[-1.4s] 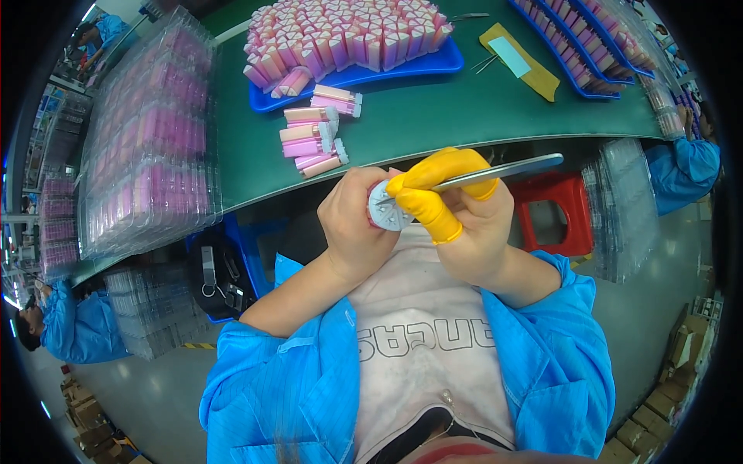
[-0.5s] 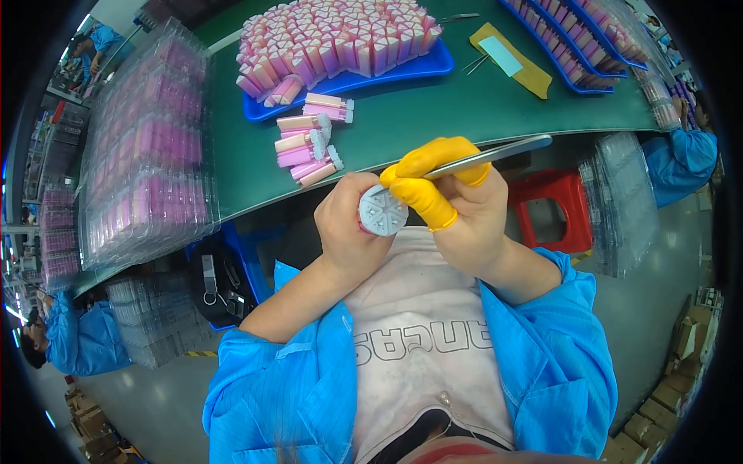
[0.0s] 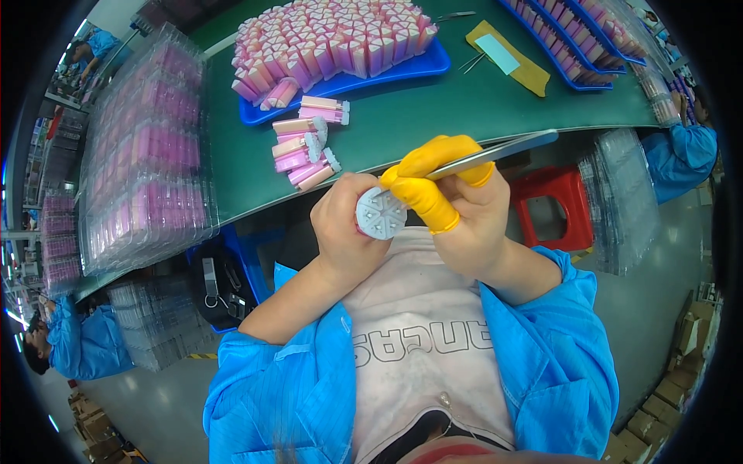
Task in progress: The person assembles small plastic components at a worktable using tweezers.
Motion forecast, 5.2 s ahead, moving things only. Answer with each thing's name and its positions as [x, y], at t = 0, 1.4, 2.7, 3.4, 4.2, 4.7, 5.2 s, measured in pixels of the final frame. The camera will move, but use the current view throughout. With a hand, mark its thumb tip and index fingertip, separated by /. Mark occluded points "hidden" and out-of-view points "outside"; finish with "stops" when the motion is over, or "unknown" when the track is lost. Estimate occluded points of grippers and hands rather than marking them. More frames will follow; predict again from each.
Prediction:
metal tweezers: [474, 160] [462, 154] [460, 154] [446, 162] [423, 174] [468, 168] [453, 156]
pink plastic assembly with pale blue cap: [380, 213] [379, 212] [379, 212] [368, 206] [404, 239] [386, 213] [370, 206]
left hand: [402, 201]/[383, 187] [403, 202]/[382, 188] [395, 202]/[378, 188] [395, 200]/[376, 185] [427, 262]/[439, 213] [410, 235]/[399, 203] [394, 208]/[375, 188]
right hand: [398, 201]/[403, 162] [404, 192]/[406, 158] [405, 193]/[403, 157] [380, 202]/[382, 170] [373, 213]/[373, 191] [403, 209]/[411, 157] [388, 204]/[386, 167]

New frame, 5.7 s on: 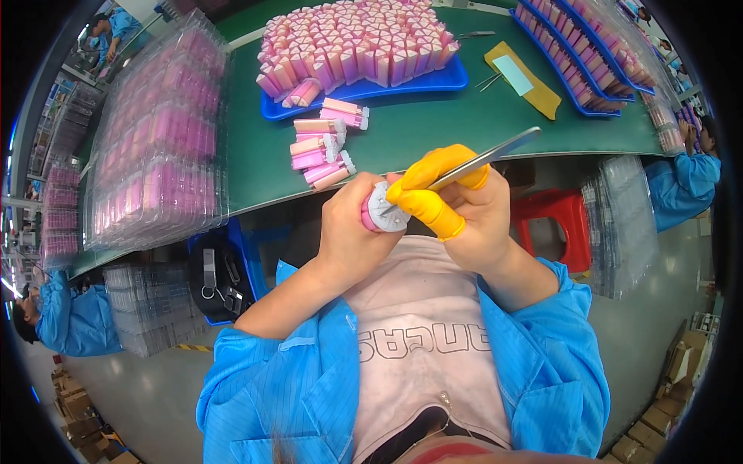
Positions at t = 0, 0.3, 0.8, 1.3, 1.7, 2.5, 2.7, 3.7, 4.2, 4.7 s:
metal tweezers: [467, 168] [465, 166] [465, 164] [466, 163] [464, 172] [473, 161] [472, 159] [475, 162] [477, 158] [483, 137]
pink plastic assembly with pale blue cap: [384, 209] [385, 209] [388, 209] [389, 208] [389, 211] [395, 212] [398, 213] [399, 213] [400, 212] [386, 198]
left hand: [406, 215]/[394, 191] [408, 220]/[395, 194] [409, 217]/[394, 194] [411, 215]/[396, 194] [414, 217]/[402, 192] [413, 231]/[412, 197] [414, 223]/[408, 197] [419, 220]/[410, 197] [419, 226]/[413, 198] [419, 235]/[406, 190]
right hand: [404, 210]/[406, 177] [408, 205]/[409, 174] [409, 205]/[410, 173] [414, 202]/[415, 171] [404, 215]/[403, 183] [417, 198]/[415, 166] [422, 193]/[420, 164] [421, 197]/[422, 168] [425, 193]/[425, 164] [450, 155]/[448, 125]

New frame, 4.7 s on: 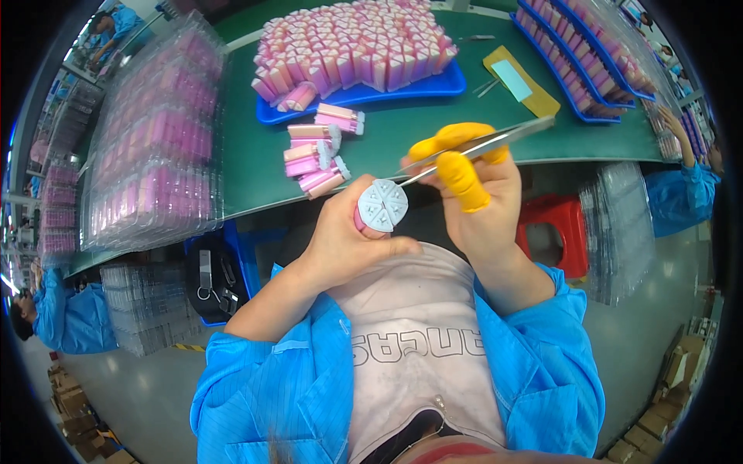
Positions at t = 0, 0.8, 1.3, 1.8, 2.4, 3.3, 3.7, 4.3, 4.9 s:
metal tweezers: [476, 147] [475, 94] [476, 95] [477, 96] [480, 99] [416, 167] [381, 204] [396, 190] [416, 194]
pink plastic assembly with pale blue cap: [380, 206] [112, 184] [102, 190] [130, 194] stops
pink plastic assembly with pale blue cap: [313, 167] [313, 167] [313, 167] [313, 167] [315, 170] [319, 176] [333, 183] [325, 179] [374, 222]
left hand: [412, 244]/[399, 198] [132, 191]/[115, 179] [115, 176]/[96, 194] [111, 190]/[117, 192] [313, 176]/[299, 144] [313, 179]/[301, 165] [332, 198]/[326, 170] [322, 196]/[322, 170] [369, 224]/[373, 205]
right hand: [442, 166]/[441, 135] [455, 98]/[456, 88] unknown

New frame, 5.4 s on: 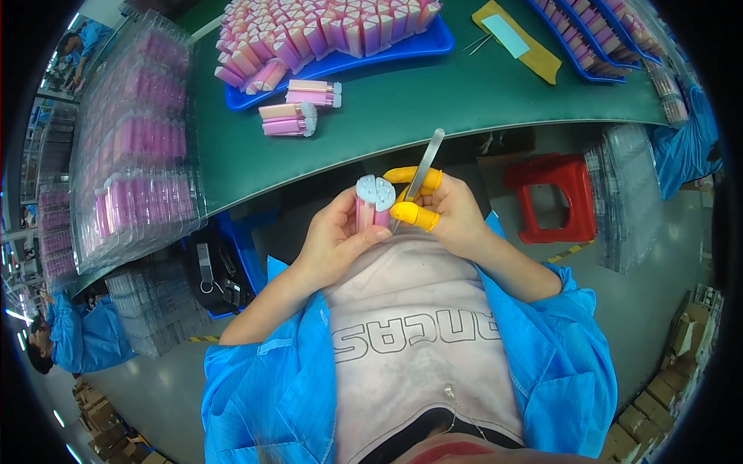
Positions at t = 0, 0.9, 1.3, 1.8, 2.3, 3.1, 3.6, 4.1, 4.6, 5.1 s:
metal tweezers: [419, 177] [458, 101] [456, 183] [439, 175] [448, 178] [443, 181] [444, 185] [440, 185] [442, 190] [447, 189]
pink plastic assembly with pale blue cap: [374, 202] [368, 210] [372, 220] [369, 228] [369, 219] [379, 224] [379, 225] [381, 230] stops
left hand: [389, 235]/[375, 188] [396, 242]/[380, 207] [400, 248]/[381, 205] [369, 316]/[393, 220] [384, 229]/[362, 203] [395, 239]/[376, 206] [396, 242]/[378, 210] [397, 245]/[381, 212] [394, 254]/[382, 223] [398, 255]/[390, 224]
right hand: [396, 212]/[389, 179] [423, 134]/[424, 115] [388, 234]/[380, 193] [376, 230]/[371, 189] [377, 236]/[373, 197] [377, 240]/[369, 204] [373, 243]/[373, 204] [380, 241]/[376, 204] [379, 252]/[376, 208] [385, 244]/[378, 201]

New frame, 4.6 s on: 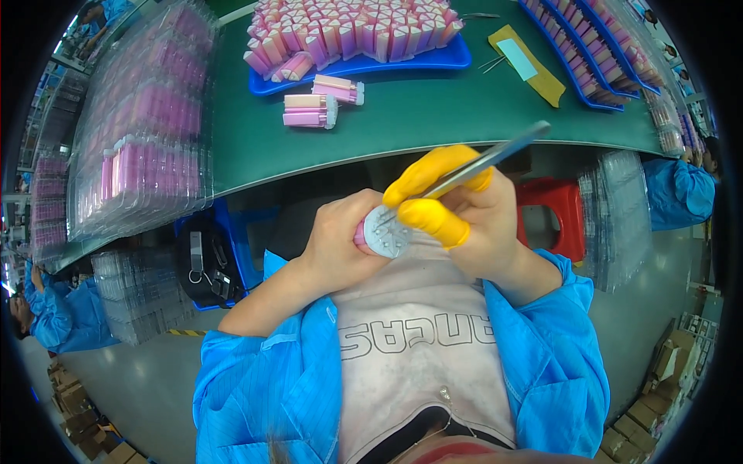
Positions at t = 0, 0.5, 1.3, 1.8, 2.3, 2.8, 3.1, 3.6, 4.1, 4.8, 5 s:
metal tweezers: [467, 173] [469, 174] [460, 212] [453, 211] [445, 198] [463, 196] [459, 194] [452, 201] [444, 223] [447, 217] [445, 214]
pink plastic assembly with pale blue cap: [384, 232] [386, 231] [388, 271] [390, 275] [391, 272] [373, 228] [375, 227] [389, 250] [383, 256] [386, 279] [386, 279]
left hand: [404, 244]/[395, 212] [408, 245]/[404, 213] [391, 314]/[413, 277] [396, 313]/[414, 278] [391, 312]/[413, 277] [384, 229]/[373, 212] [380, 223]/[370, 210] [408, 276]/[406, 244] [409, 283]/[413, 246] [378, 326]/[396, 300] [375, 328]/[397, 300]
right hand: [406, 225]/[405, 185] [410, 220]/[406, 180] [405, 259]/[400, 227] [401, 260]/[397, 232] [408, 247]/[402, 217] [408, 237]/[410, 199] [408, 229]/[408, 198] [401, 246]/[401, 219] [393, 259]/[394, 239] [396, 270]/[389, 243] [397, 265]/[392, 241]

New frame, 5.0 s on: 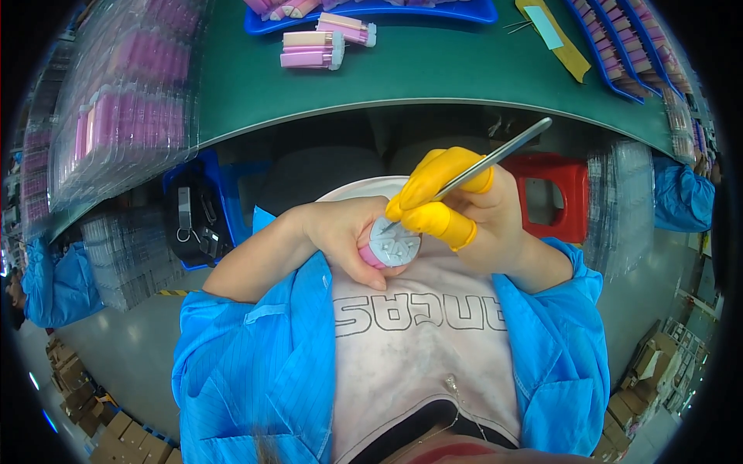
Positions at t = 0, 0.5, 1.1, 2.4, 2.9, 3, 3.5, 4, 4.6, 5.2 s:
metal tweezers: [470, 173] [467, 161] [466, 157] [462, 159] [440, 148] [438, 148] [444, 158] [441, 156] [445, 154] [493, 126]
pink plastic assembly with pale blue cap: [390, 241] [394, 242] [397, 240] [382, 233] [377, 235] [379, 235] [383, 241] [380, 240] [381, 239] [392, 191]
left hand: [375, 296]/[400, 267] [378, 295]/[412, 260] [379, 293]/[409, 263] [334, 288]/[366, 275] [319, 271]/[357, 270] [323, 270]/[358, 269] [332, 276]/[368, 273] [324, 276]/[358, 274] [323, 272]/[359, 275] [407, 246]/[409, 211]
right hand: [410, 228]/[405, 198] [412, 223]/[403, 195] [412, 228]/[406, 197] [416, 214]/[407, 178] [400, 217]/[386, 178] [397, 213]/[386, 178] [398, 231]/[389, 198] [400, 216]/[387, 187] [397, 217]/[387, 193] [453, 163]/[446, 115]

